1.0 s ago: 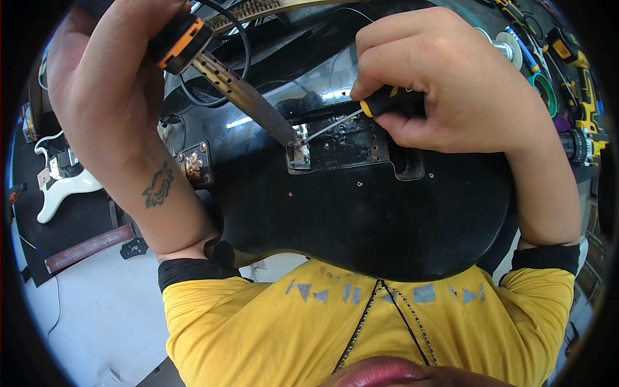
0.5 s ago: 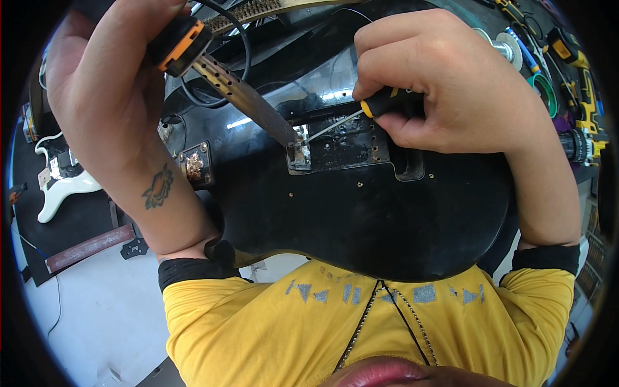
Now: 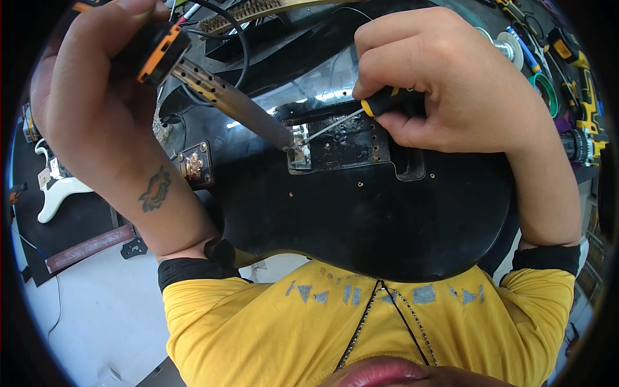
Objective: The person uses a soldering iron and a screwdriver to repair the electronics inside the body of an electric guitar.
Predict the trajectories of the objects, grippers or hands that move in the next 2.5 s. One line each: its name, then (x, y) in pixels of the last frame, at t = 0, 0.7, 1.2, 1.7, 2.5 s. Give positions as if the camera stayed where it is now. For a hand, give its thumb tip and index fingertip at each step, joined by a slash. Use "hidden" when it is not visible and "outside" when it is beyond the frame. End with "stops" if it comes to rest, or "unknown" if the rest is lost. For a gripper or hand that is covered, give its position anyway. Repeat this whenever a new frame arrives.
orange and black soldering iron: (182, 69) (177, 65) (170, 66) (166, 64) (161, 64)
left hand: (131, 34)/(124, 13) (99, 26)/(113, 6) (97, 28)/(110, 2) (86, 34)/(107, 5) (79, 39)/(99, 13)

